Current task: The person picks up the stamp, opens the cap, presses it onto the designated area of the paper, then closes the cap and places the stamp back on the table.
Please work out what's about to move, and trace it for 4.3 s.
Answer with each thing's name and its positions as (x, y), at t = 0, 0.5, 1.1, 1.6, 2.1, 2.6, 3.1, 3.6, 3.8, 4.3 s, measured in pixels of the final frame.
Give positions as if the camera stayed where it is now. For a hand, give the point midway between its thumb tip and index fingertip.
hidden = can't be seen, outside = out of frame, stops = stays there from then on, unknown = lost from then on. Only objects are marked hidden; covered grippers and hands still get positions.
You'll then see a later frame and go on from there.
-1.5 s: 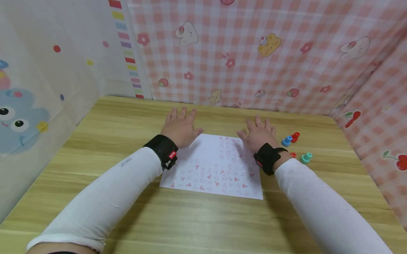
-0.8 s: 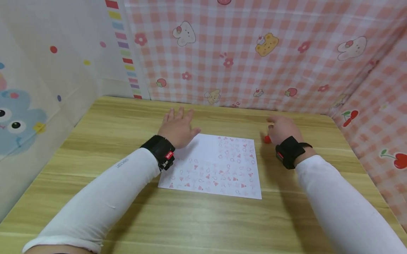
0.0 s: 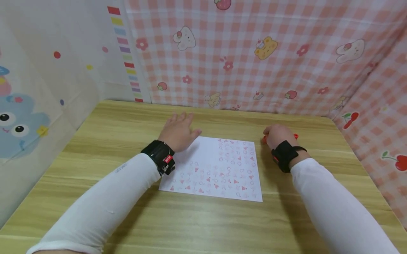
red stamp: (265, 140) (246, 136) (225, 146) (220, 148) (219, 149) (218, 148) (218, 148) (217, 148) (217, 148) (222, 146)
red stamp cap: hidden hidden (222, 146) (216, 149) (215, 149) (214, 148) (214, 148) (214, 148) (214, 148) (211, 144)
left hand: (197, 122) (204, 127) (213, 141) (217, 147) (216, 148) (215, 148) (215, 148) (215, 149) (214, 148) (211, 145)
right hand: (263, 135) (244, 132) (225, 143) (218, 147) (217, 148) (217, 148) (217, 148) (217, 148) (217, 148) (220, 146)

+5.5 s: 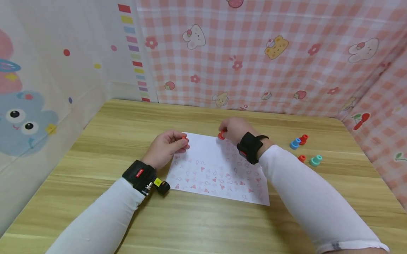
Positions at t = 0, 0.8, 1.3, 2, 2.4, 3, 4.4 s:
red stamp: (221, 135) (221, 137) (221, 138) (221, 139) (222, 139) (221, 139) (231, 131)
red stamp cap: (184, 138) (185, 139) (185, 140) (185, 141) (185, 141) (185, 141) (199, 140)
left hand: (187, 139) (187, 140) (187, 141) (188, 141) (188, 142) (188, 142) (201, 142)
right hand: (219, 133) (218, 136) (219, 137) (219, 137) (219, 137) (220, 137) (230, 132)

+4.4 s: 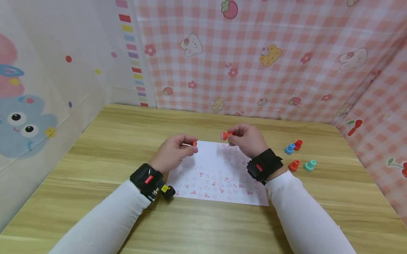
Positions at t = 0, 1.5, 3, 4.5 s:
red stamp: (226, 135) (216, 154) (233, 146) (268, 146)
red stamp cap: (195, 144) (212, 154) (229, 147) (267, 147)
left hand: (197, 145) (213, 154) (205, 146) unknown
right hand: (225, 136) (216, 155) (233, 144) (265, 141)

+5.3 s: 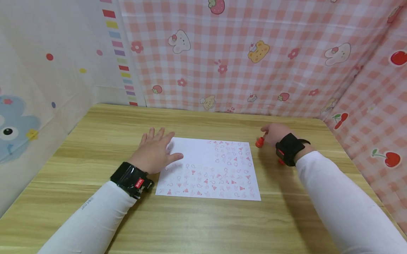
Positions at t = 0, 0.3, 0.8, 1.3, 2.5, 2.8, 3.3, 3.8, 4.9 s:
blue stamp: hidden (279, 145) (279, 145) (279, 145) (274, 132) (261, 130) (238, 137) (220, 144) (205, 151)
blue stamp cap: hidden (279, 147) (279, 147) (279, 147) (272, 132) (260, 131) (236, 138) (218, 144) (201, 152)
right hand: (260, 133) (270, 131) (275, 137) (275, 138) (270, 129) (259, 126) (237, 134) (220, 141) (204, 150)

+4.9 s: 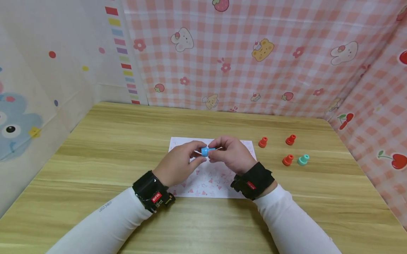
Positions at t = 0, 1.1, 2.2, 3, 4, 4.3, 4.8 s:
blue stamp: (207, 151) (205, 152) (205, 152) (218, 139) (213, 141) stops
blue stamp cap: (203, 152) (201, 152) (201, 152) (190, 144) (185, 141) stops
left hand: (206, 152) (203, 153) (202, 153) (193, 145) (188, 142) stops
right hand: (206, 150) (204, 151) (204, 152) (215, 138) (209, 138) stops

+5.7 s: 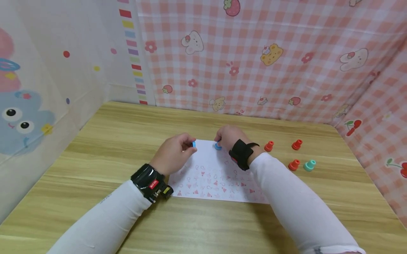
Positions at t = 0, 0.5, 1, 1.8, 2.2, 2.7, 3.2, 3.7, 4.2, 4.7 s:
blue stamp: (218, 146) (218, 146) (218, 146) (218, 146) (218, 146) (221, 134) (223, 140) (213, 146) (208, 148) (208, 149)
blue stamp cap: (194, 145) (195, 145) (194, 145) (194, 145) (194, 145) (193, 145) (197, 145) (201, 147) (203, 148) (204, 149)
left hand: (196, 145) (196, 146) (197, 146) (196, 146) (196, 145) (196, 145) (199, 145) (203, 146) (204, 147) (205, 149)
right hand: (215, 143) (215, 143) (215, 143) (215, 143) (215, 143) (220, 131) (222, 138) (213, 145) (210, 147) (209, 147)

